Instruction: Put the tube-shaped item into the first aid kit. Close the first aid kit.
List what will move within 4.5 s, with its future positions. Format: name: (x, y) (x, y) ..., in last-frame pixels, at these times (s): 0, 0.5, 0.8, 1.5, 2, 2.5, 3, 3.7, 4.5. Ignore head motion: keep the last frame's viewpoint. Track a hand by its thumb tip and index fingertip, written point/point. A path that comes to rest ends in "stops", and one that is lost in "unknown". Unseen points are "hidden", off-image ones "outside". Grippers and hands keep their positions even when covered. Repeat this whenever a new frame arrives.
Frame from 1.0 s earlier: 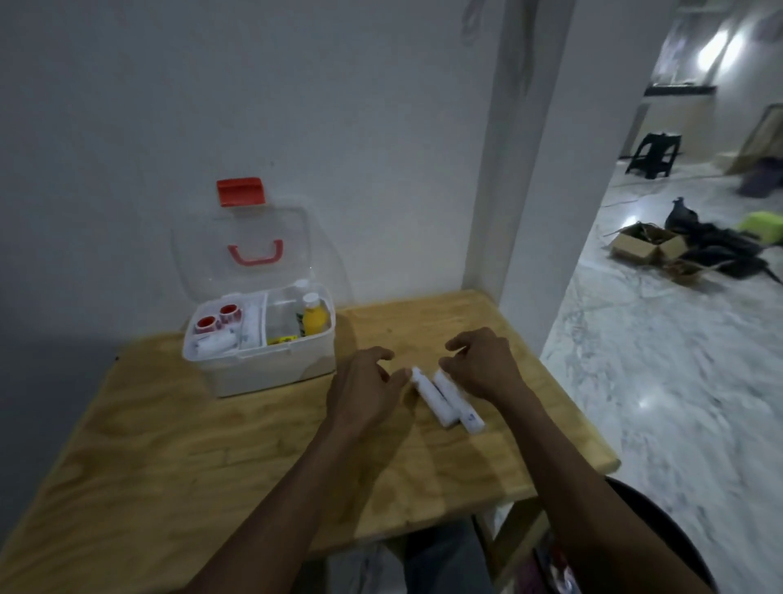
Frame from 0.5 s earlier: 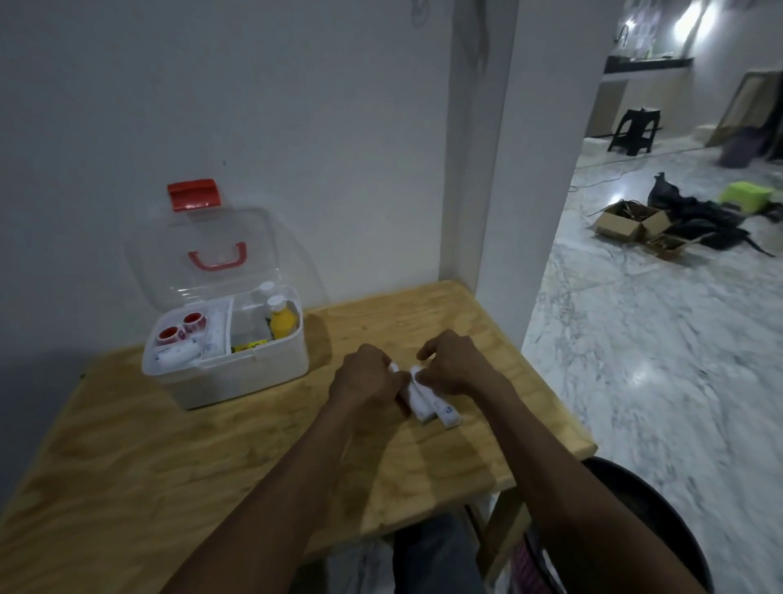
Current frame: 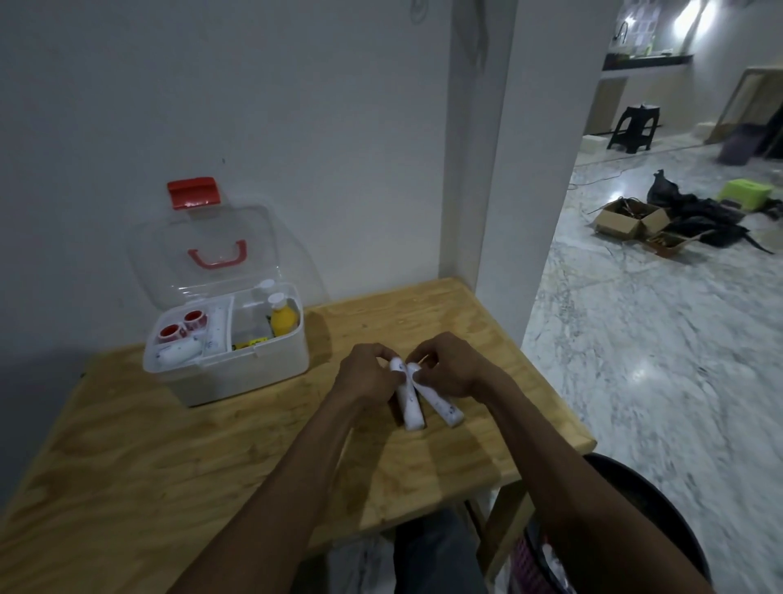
white tube: (409, 398) (355, 362) (257, 321) (257, 319) (270, 333) (269, 330) (270, 331) (270, 331) hidden
white tube: (438, 402) (391, 359) (315, 308) (281, 312) (287, 329) (286, 327) (291, 325) (291, 325) hidden
first aid kit with clear lid and red latch: (226, 342) (226, 342) (226, 342) (226, 342) (226, 342) (226, 342) (226, 342) (230, 323) (235, 340)
left hand: (405, 368)/(401, 362) (351, 340)/(351, 323) (249, 302)/(244, 283) (258, 312)/(255, 299) (260, 323)/(266, 315) (260, 322)/(262, 304) (161, 278)/(139, 266) (120, 233)/(127, 243) (142, 317)/(143, 305)
right hand: (416, 371)/(408, 366) (385, 328)/(381, 316) (314, 273)/(315, 264) (275, 292)/(277, 281) (281, 315)/(286, 308) (280, 317)/(283, 300) (262, 250)/(276, 230) (261, 205)/(272, 203) (275, 287)/(286, 271)

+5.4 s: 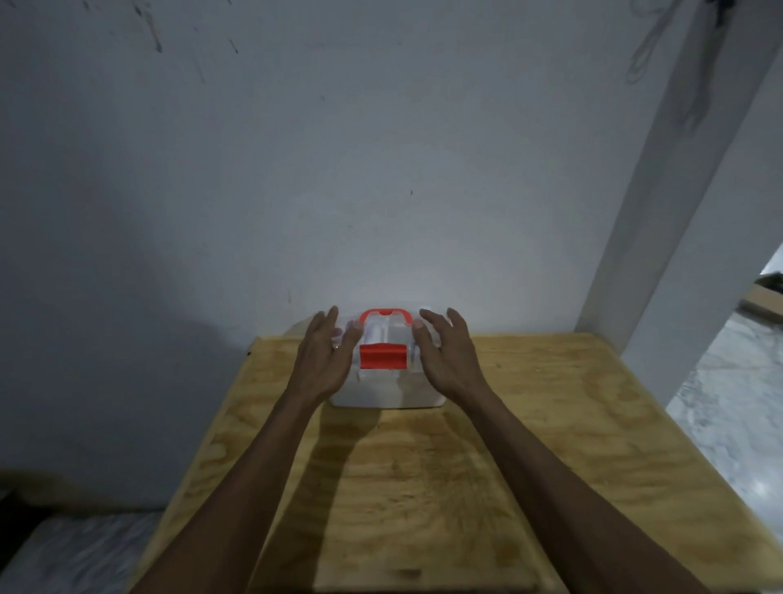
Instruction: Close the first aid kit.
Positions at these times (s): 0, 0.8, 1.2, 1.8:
first aid kit with clear lid and red latch: (385, 359) (386, 359) (384, 354) (382, 330)
left hand: (357, 322)/(335, 305) (380, 363)/(345, 314) (378, 364)/(342, 313) (373, 339)/(342, 296)
right hand: (418, 321)/(425, 307) (385, 371)/(415, 317) (386, 366)/(418, 310) (384, 343)/(411, 293)

